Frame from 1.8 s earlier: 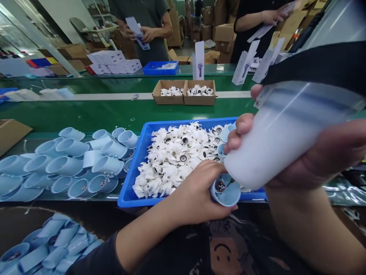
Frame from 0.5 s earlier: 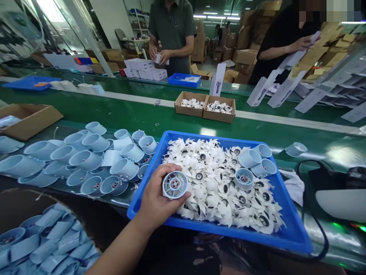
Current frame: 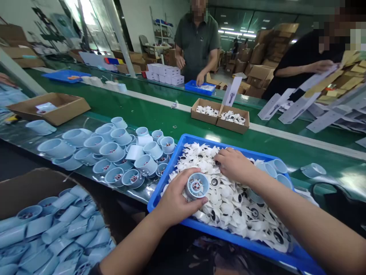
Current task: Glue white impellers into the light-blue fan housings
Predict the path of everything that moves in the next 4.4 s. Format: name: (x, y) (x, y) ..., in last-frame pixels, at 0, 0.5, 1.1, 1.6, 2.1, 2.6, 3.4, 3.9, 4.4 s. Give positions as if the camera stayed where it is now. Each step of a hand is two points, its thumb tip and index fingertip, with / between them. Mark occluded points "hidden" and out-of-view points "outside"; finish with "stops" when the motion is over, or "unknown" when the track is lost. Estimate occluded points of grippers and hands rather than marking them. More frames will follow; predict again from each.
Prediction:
light-blue fan housing: (197, 186) (202, 187) (204, 191) (205, 192) (204, 192) (193, 178) (225, 193) (226, 192) (229, 193)
white impeller: hidden hidden hidden hidden hidden (235, 164) (233, 193) (233, 193) hidden
left hand: (204, 198)/(200, 172) (209, 203)/(206, 174) (210, 209)/(210, 179) (210, 210)/(211, 180) (210, 210)/(210, 179) (200, 189)/(190, 166) (228, 205)/(233, 182) (227, 199)/(234, 180) (227, 198)/(237, 181)
right hand: (222, 167)/(215, 162) (237, 116)/(241, 110) (229, 164)/(222, 160) (236, 163)/(232, 161) (237, 167)/(237, 166) (236, 168)/(233, 164) (236, 200)/(235, 189) (238, 197)/(236, 187) (236, 195)/(235, 190)

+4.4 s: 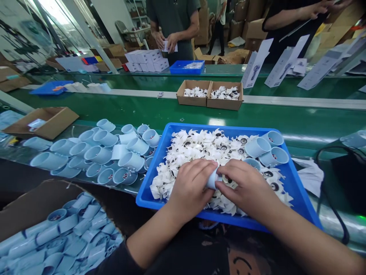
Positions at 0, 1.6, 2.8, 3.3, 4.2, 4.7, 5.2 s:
light-blue fan housing: (213, 178) (209, 125) stops
light-blue fan housing: (252, 164) (263, 206) (195, 159) (193, 162) (200, 166) (199, 164) (226, 190)
left hand: (211, 184)/(218, 165) (281, 238)/(292, 195) (213, 170)/(202, 149) (209, 171)/(199, 150) (213, 176)/(205, 155) (212, 173)/(205, 154) (225, 202)/(228, 174)

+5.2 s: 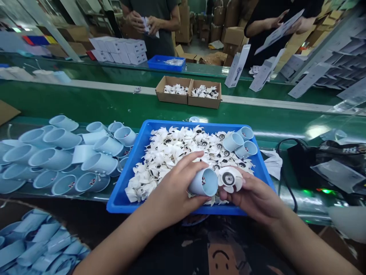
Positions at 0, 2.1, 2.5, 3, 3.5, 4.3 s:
translucent white glue bottle with black tape: (349, 222) (351, 116) (334, 128) (330, 152) (327, 171) (327, 171)
light-blue fan housing: (204, 183) (213, 121) stops
light-blue fan housing: (233, 141) (243, 199) (246, 205) (191, 167) (172, 159) (187, 172)
left hand: (204, 194)/(206, 167) (260, 227)/(257, 182) (268, 232)/(258, 196) (206, 180)/(201, 151) (184, 164)/(179, 147) (193, 183)/(190, 157)

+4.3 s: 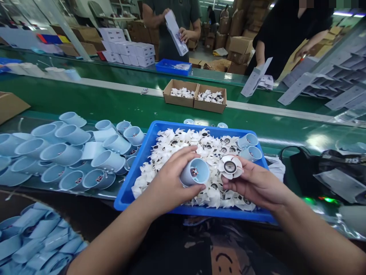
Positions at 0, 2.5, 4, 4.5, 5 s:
translucent white glue bottle with black tape: (355, 219) hidden (328, 199) stops
light-blue fan housing: (195, 173) (249, 130) stops
light-blue fan housing: (251, 154) (244, 198) (179, 162) (180, 165) (175, 163)
left hand: (201, 184)/(200, 158) (251, 222)/(251, 182) (194, 171)/(185, 151) (195, 174)/(186, 154) (193, 170)/(182, 151)

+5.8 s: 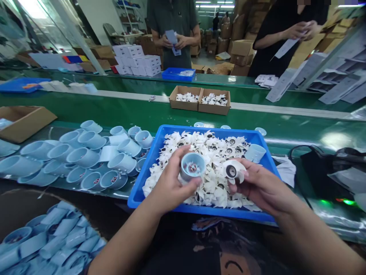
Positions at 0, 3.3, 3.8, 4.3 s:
translucent white glue bottle with black tape: (361, 201) (333, 144) (332, 167) (331, 189)
light-blue fan housing: (192, 167) hidden (282, 137) (282, 137)
light-blue fan housing: (255, 154) (250, 201) (200, 170) (190, 165)
left hand: (199, 179)/(190, 148) (267, 211)/(259, 191) (215, 179)/(211, 160) (203, 169)/(197, 154)
right hand: (241, 171)/(229, 167) outside/(303, 122) unknown

